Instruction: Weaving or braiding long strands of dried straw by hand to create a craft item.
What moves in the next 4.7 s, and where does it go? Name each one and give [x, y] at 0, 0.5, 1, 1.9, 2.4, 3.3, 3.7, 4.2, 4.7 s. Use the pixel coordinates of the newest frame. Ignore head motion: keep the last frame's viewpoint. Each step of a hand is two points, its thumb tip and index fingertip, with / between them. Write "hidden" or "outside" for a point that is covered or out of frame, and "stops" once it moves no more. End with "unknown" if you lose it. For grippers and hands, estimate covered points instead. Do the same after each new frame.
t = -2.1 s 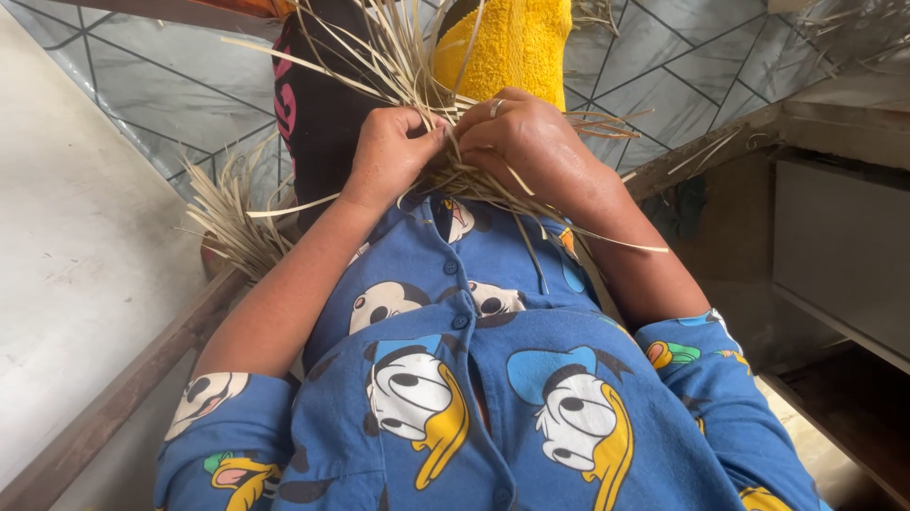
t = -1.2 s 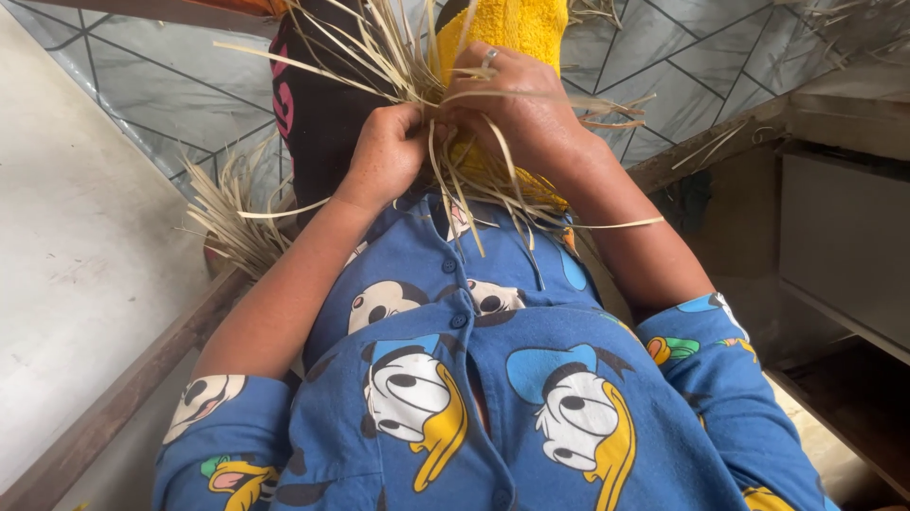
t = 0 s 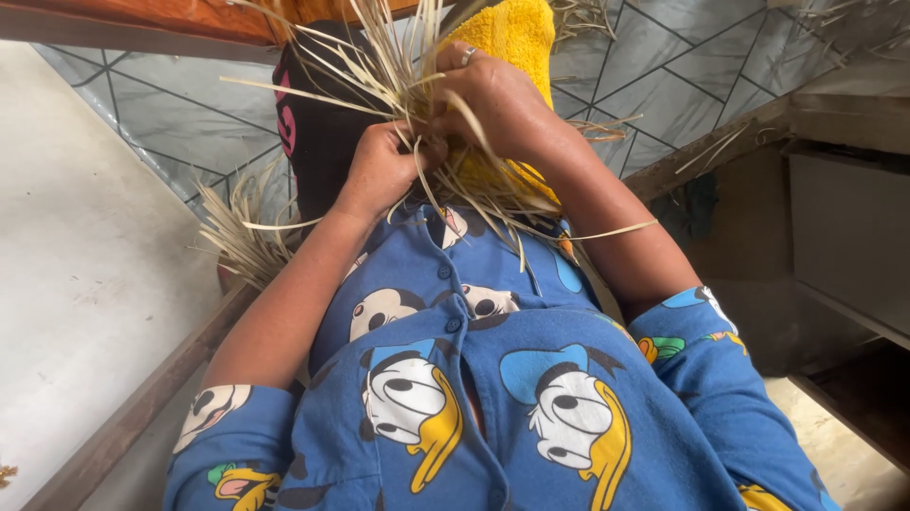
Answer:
partly woven straw piece with long loose strands: [418, 119] [447, 131] [440, 143] [433, 134] [444, 144] [444, 149] [444, 150] [440, 148] [434, 144]
left hand: [445, 151]/[448, 138] [457, 137]/[451, 142] [439, 140]/[421, 152] [425, 92]/[427, 130] [434, 154]/[442, 144] [415, 159]/[437, 156] [434, 157]/[436, 157] [437, 153]/[441, 150] [447, 160]/[439, 154]
right hand: [444, 128]/[440, 118] [470, 171]/[472, 159] [491, 180]/[458, 172] [450, 160]/[448, 129] [456, 148]/[457, 139] [453, 149]/[467, 144] [452, 149]/[467, 148] [448, 152]/[439, 144] [433, 144]/[439, 138]

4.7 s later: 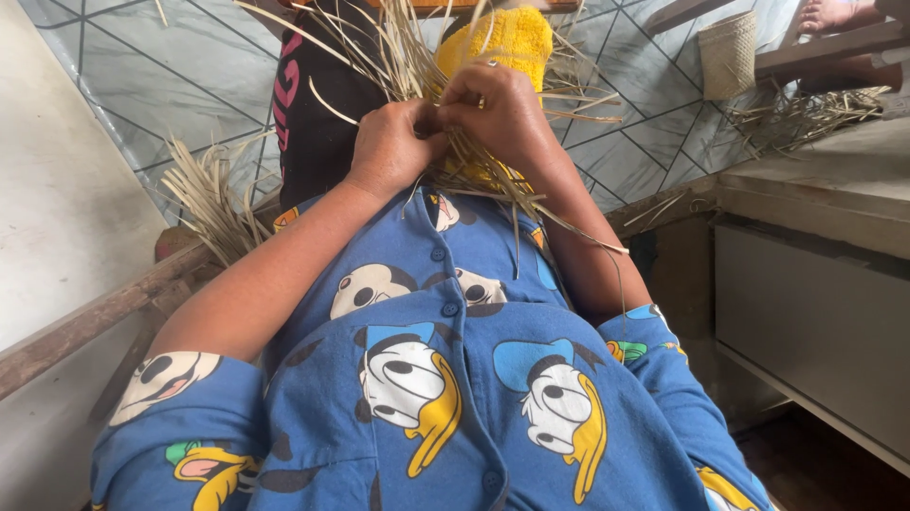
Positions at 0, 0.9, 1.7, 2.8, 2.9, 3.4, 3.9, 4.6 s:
right hand: [439, 116]/[446, 109] [470, 148]/[458, 128] [454, 116]/[446, 111] [471, 132]/[456, 126] [469, 124]/[459, 116] [457, 149]/[458, 131] [452, 129]/[450, 130] [464, 140]/[459, 144]

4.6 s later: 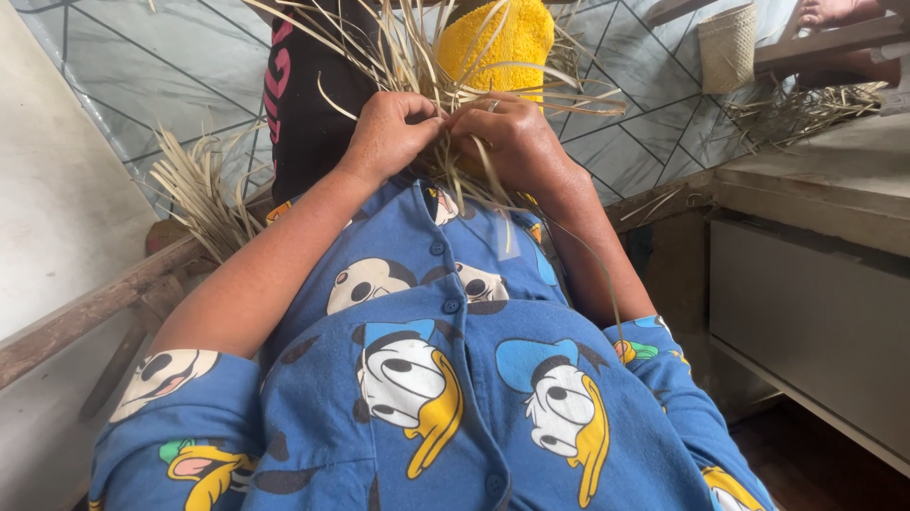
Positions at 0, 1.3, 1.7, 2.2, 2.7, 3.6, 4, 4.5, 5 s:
partly woven straw piece with long loose strands: [445, 122] [447, 121] [449, 117] [444, 107] [442, 110] [449, 114] [442, 108] stops
left hand: [444, 120]/[443, 129] [441, 127]/[412, 97] [454, 119]/[433, 126] [463, 122]/[430, 138] [454, 126]/[449, 127] [448, 116]/[450, 110] [454, 118]/[442, 111] [451, 109]/[451, 115] [440, 115]/[443, 110]
right hand: [463, 134]/[458, 138] [433, 179]/[435, 177] [425, 179]/[437, 174] [469, 86]/[460, 88] [459, 85]/[451, 87] [491, 83]/[488, 85] [461, 107]/[448, 96] [463, 101]/[459, 93] [464, 118]/[454, 108]

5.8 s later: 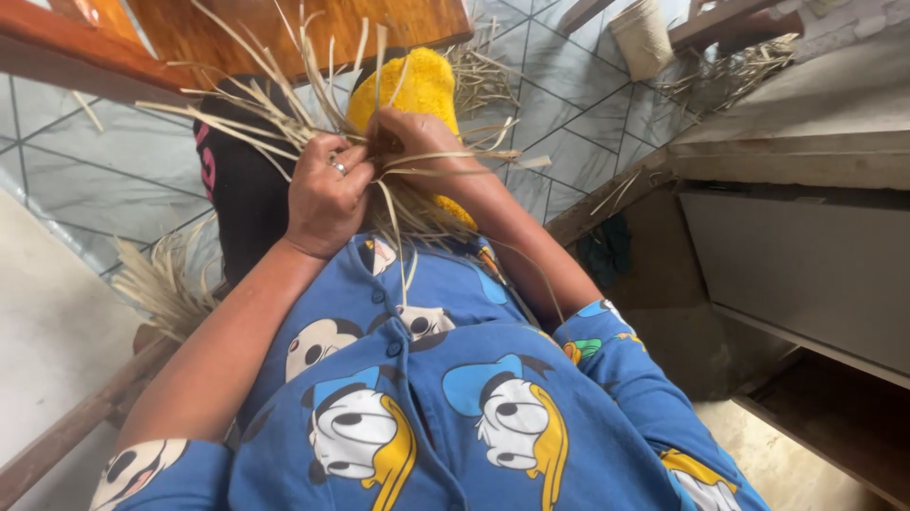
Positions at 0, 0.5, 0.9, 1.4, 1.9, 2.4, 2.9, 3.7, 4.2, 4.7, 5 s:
partly woven straw piece with long loose strands: [370, 153] [373, 154] [372, 152] [364, 174] [373, 174] [352, 171] [341, 173] [353, 176] stops
left hand: [367, 166]/[367, 176] [367, 163]/[376, 164] [372, 155]/[366, 164] [385, 157]/[363, 180] [375, 173]/[362, 170] [350, 184]/[340, 192] [339, 189]/[350, 185] [363, 194]/[365, 186] [360, 194]/[362, 189] stops
right hand: [375, 164]/[370, 145] [379, 164]/[376, 145] [374, 150]/[383, 153] [362, 181]/[358, 185] [335, 231]/[346, 238] [372, 154]/[365, 155] [360, 169]/[354, 159] [358, 154]/[329, 107] [359, 185]/[350, 183] [355, 178]/[351, 174] [360, 189]/[360, 182]

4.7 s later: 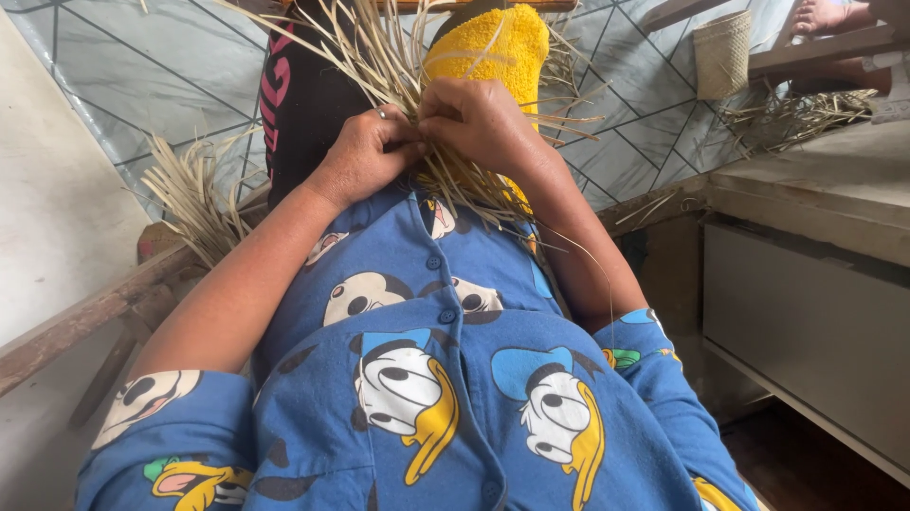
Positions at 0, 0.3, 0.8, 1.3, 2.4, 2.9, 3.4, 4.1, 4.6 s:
partly woven straw piece with long loose strands: [421, 131] [426, 134] [429, 136] [428, 134] [441, 130] [437, 118] [434, 119] [427, 126] [441, 127]
left hand: [429, 148]/[428, 147] [431, 146]/[430, 147] [421, 149]/[422, 144] [413, 146]/[423, 125] [435, 136]/[438, 127] [449, 141]/[444, 130] [433, 135]/[428, 139] [429, 143]/[432, 132] [432, 135]/[430, 136]
right hand: [430, 129]/[429, 124] [434, 142]/[438, 135] [434, 155]/[443, 148] [435, 157]/[441, 156] [437, 163]/[442, 156] [436, 122]/[436, 125] [446, 117]/[439, 108] [447, 165]/[439, 156] [457, 125]/[458, 108]

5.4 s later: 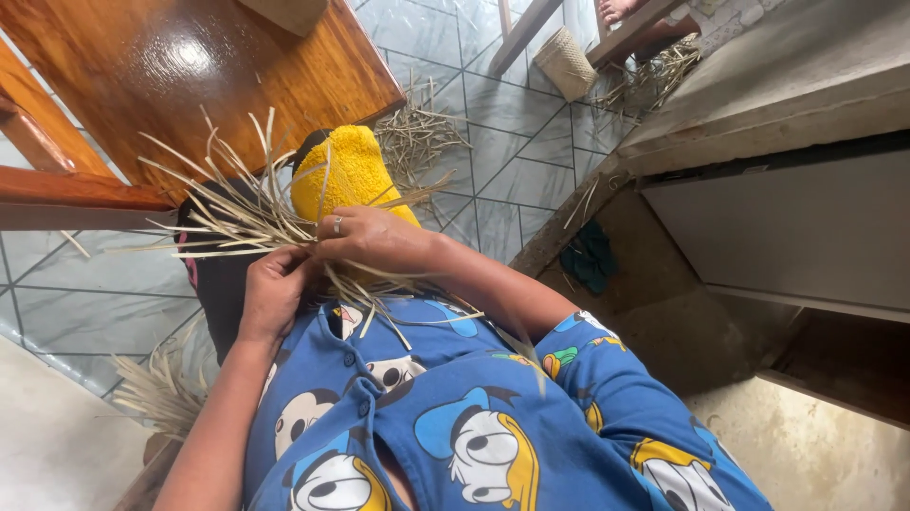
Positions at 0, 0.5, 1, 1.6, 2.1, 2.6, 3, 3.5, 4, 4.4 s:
right hand: [317, 261]/[313, 256] [317, 270]/[311, 262] [314, 275]/[315, 268] [310, 275]/[314, 267] [315, 264]/[302, 256] [313, 246]/[309, 246] [316, 253]/[301, 242] [323, 271]/[311, 263] [316, 271]/[302, 267] [311, 250]/[311, 248]

